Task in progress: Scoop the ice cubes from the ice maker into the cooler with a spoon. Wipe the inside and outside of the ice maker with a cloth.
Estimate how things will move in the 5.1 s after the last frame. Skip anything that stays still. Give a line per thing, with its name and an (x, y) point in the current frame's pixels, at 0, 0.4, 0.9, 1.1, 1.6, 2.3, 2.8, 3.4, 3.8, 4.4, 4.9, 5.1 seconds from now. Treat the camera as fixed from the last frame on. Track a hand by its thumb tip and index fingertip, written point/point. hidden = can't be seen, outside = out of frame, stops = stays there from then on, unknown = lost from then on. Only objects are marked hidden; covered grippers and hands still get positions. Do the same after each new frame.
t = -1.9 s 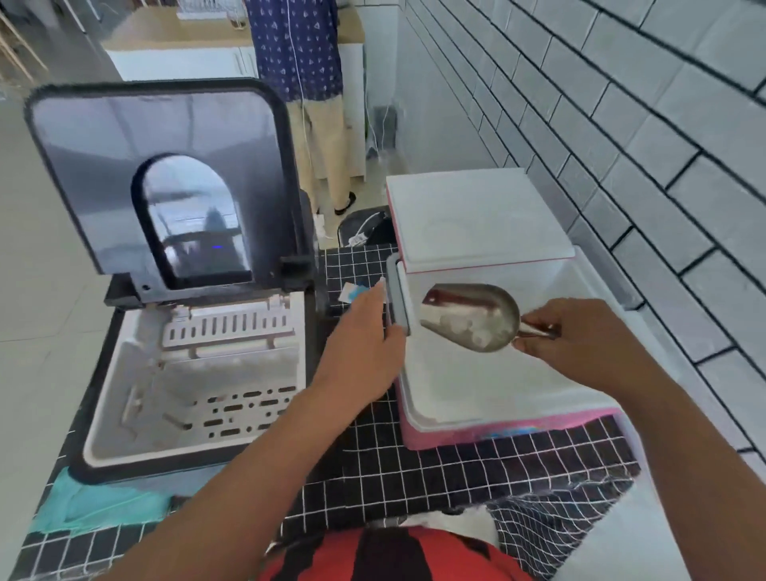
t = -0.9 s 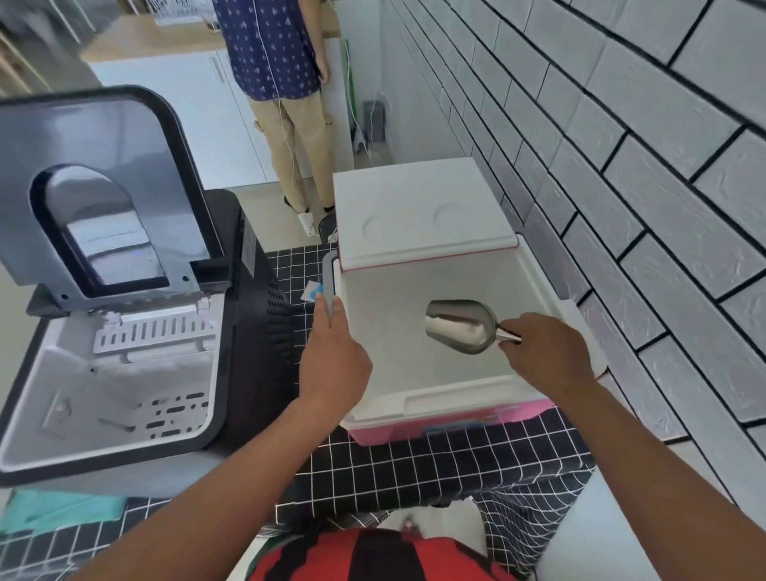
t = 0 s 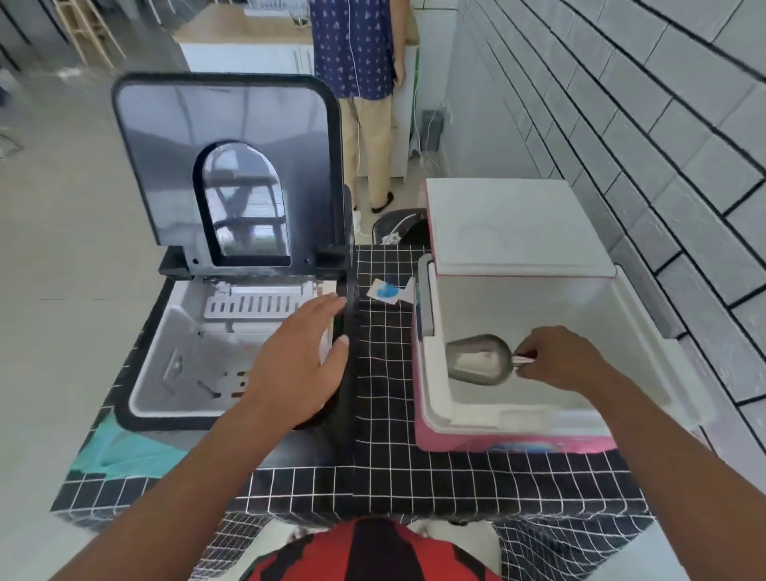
metal ice scoop: (482, 361) (476, 387) stops
teal cloth: (122, 453) (122, 453) (122, 453) (122, 453) (122, 453) (140, 416) (131, 416) (40, 339) (108, 369) (142, 346) (137, 377) (140, 399)
left hand: (343, 336)/(341, 297) (354, 342)/(362, 300) (281, 329)/(285, 289) (189, 325)/(188, 290) (144, 325)/(158, 307) (117, 416)/(109, 411) (113, 410)/(109, 421) (46, 327)/(59, 304) (116, 332)/(132, 306) (149, 337)/(180, 310) (143, 374)/(174, 340) (146, 396)/(169, 364)
right hand: (520, 370)/(520, 365) (530, 395)/(529, 402) (371, 312)/(366, 281) (303, 309)/(320, 268) (209, 307)/(239, 263) (162, 428)/(182, 395) (167, 414)/(171, 400) (61, 370)/(89, 340) (126, 377)/(131, 359) (183, 406)/(206, 391) (187, 421)/(209, 400) (249, 432)/(271, 387)

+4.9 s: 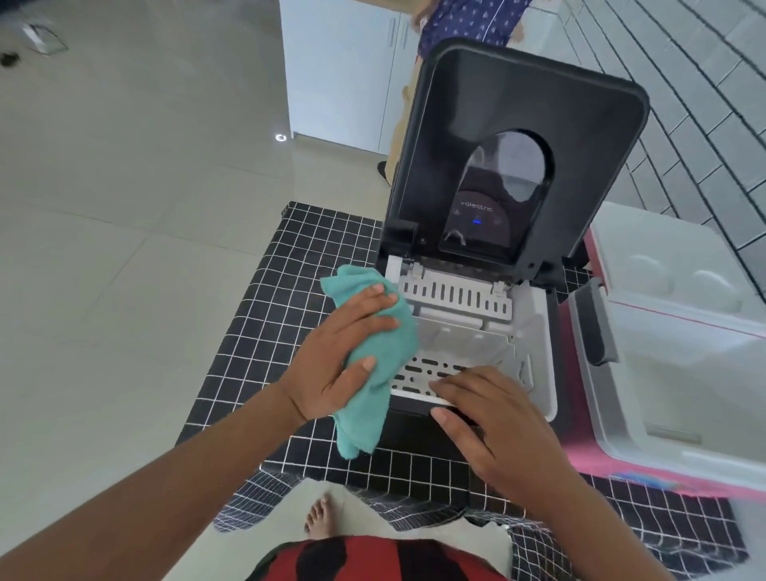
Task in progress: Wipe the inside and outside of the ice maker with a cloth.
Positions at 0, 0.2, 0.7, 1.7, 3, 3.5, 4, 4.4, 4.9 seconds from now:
teal cloth: (376, 350) (384, 372) (394, 412) (438, 426) (547, 455) (571, 443) (568, 404) (565, 399) (570, 444)
left hand: (377, 347)/(395, 317) (386, 371)/(392, 341) (452, 420)/(420, 377) (447, 422)/(394, 377) (498, 436)/(491, 412) (528, 435)/(514, 412) (509, 439)/(498, 399) (506, 430)/(497, 398) (499, 427)/(496, 396)
right hand: (438, 407)/(430, 385) (486, 428)/(481, 384) (538, 421)/(512, 387) (564, 412)/(541, 375) (590, 409)/(581, 397) (564, 385)/(553, 344) (562, 349)/(544, 330) (551, 360)/(531, 331) (545, 443)/(545, 384)

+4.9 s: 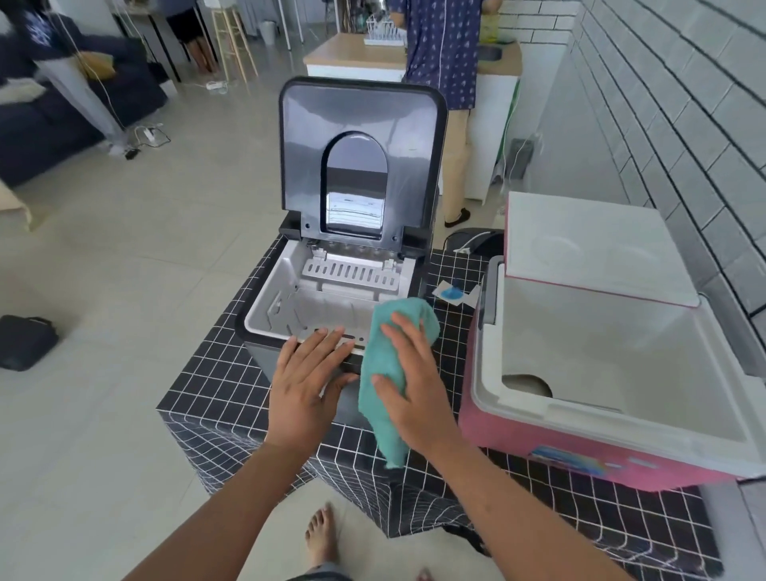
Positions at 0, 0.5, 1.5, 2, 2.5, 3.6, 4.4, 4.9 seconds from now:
teal cloth: (389, 371) (386, 362) (334, 391) (308, 380) (243, 382) (260, 294) (256, 366) (253, 373)
left hand: (348, 365)/(348, 340) (350, 364)/(348, 340) (282, 356)/(279, 320) (299, 356)/(304, 335) (246, 348)/(263, 329) (253, 275)/(281, 264) (310, 368)/(334, 362) (277, 351)/(292, 343)
right hand: (378, 375)/(383, 327) (387, 344)/(392, 308) (337, 369)/(344, 342) (338, 364)/(327, 341) (329, 362)/(334, 338) (294, 364)/(294, 330) (378, 377)/(381, 338) (376, 380)/(376, 342)

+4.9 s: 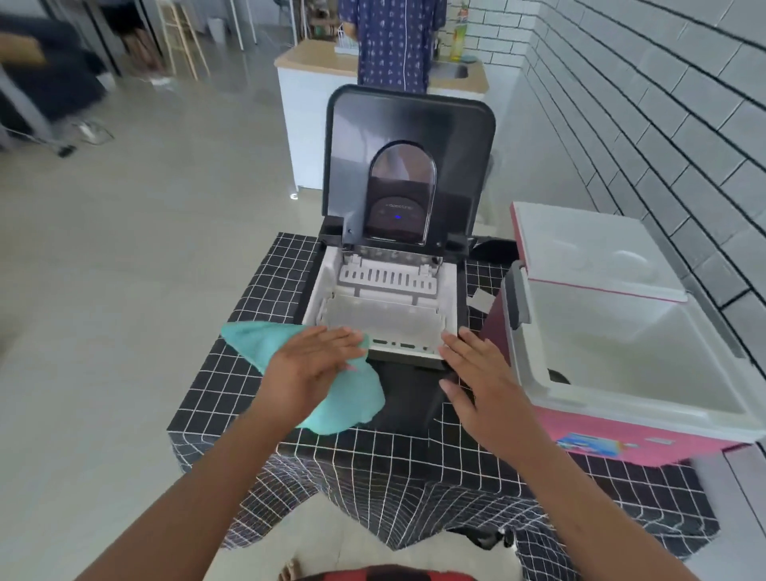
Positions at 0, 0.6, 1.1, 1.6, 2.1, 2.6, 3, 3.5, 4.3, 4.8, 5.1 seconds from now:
teal cloth: (323, 381) (257, 301) (213, 211) (227, 212) (332, 281) (366, 286) (418, 280) (394, 289) (370, 330) (380, 298) (391, 282)
black ice maker lid: (407, 170) (407, 170) (405, 177) (365, 234) (384, 295) stops
left hand: (347, 358)/(360, 349) (239, 229)/(251, 216) (207, 134)/(205, 113) (230, 128)/(243, 109) (372, 225)/(384, 225) (374, 209)/(381, 225) (346, 254)/(346, 227) (346, 256)/(347, 228) (343, 254)/(345, 227) (352, 248)/(355, 234) (411, 282)/(392, 243)
right hand: (442, 381)/(439, 345) (376, 225)/(376, 198) (376, 134)/(394, 88) (358, 248)/(382, 225) (361, 352)/(390, 320) (393, 272)/(420, 252) (428, 258)/(441, 232) (398, 264)/(402, 236) (362, 302)/(358, 267) (407, 247)/(410, 222) (442, 253)/(436, 230)

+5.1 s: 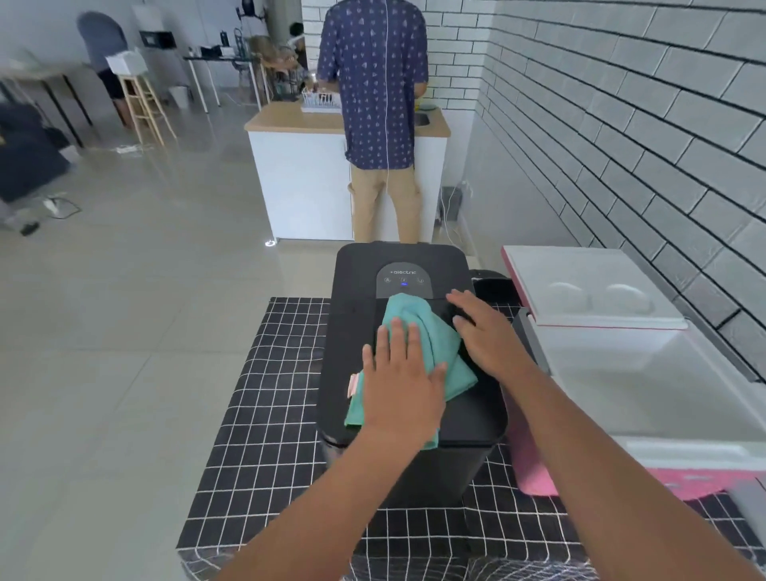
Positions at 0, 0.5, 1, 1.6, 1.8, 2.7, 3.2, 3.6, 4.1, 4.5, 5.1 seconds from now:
teal cloth: (413, 359) (360, 283) (409, 384) (422, 399) (423, 391) (177, 394) (217, 423) (147, 415) (206, 478) (258, 485) (271, 460)
left hand: (434, 357)/(407, 318) (361, 300)/(349, 269) (419, 387)/(419, 345) (424, 374)/(390, 338) (414, 386)/(375, 386) (104, 383)/(130, 374) (184, 355)/(219, 354) (136, 353)/(148, 348) (139, 440)/(140, 455) (220, 437)/(216, 451) (225, 383)/(233, 379)
right hand: (456, 319)/(445, 296) (449, 319)/(449, 293) (452, 318)/(448, 299) (436, 341)/(435, 338) (439, 328)/(440, 330) (188, 350)/(189, 345) (218, 365)/(222, 361) (187, 421)/(191, 402) (236, 444)/(242, 442) (295, 434)/(291, 435) (267, 381)/(275, 361)

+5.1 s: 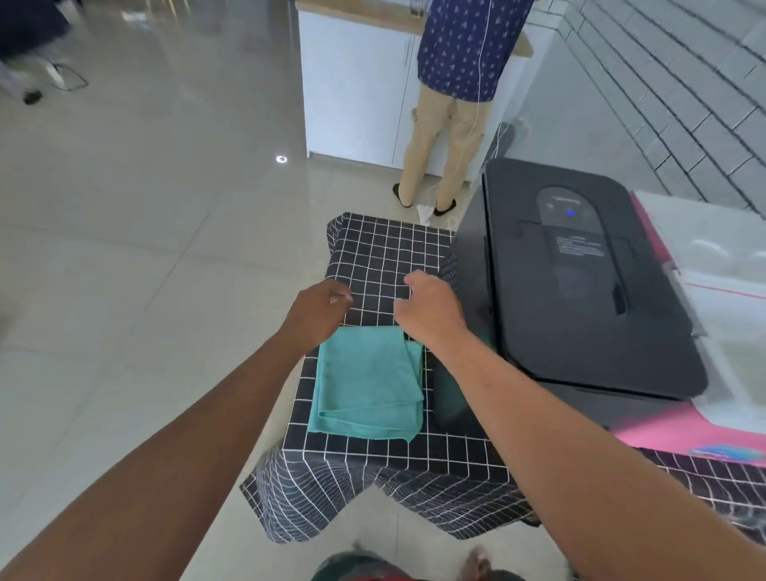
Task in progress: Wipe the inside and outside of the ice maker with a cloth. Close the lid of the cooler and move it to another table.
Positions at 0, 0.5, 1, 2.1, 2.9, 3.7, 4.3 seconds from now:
pink and white cooler lid: (706, 240) (706, 240) (702, 253) (670, 231) (747, 271) (673, 331) (657, 328)
left hand: (348, 297)/(352, 295) (615, 136)/(628, 138) outside/(759, 183) outside/(739, 130) outside outside outside
right hand: (405, 301)/(406, 282) (710, 189)/(712, 156) outside outside outside outside outside

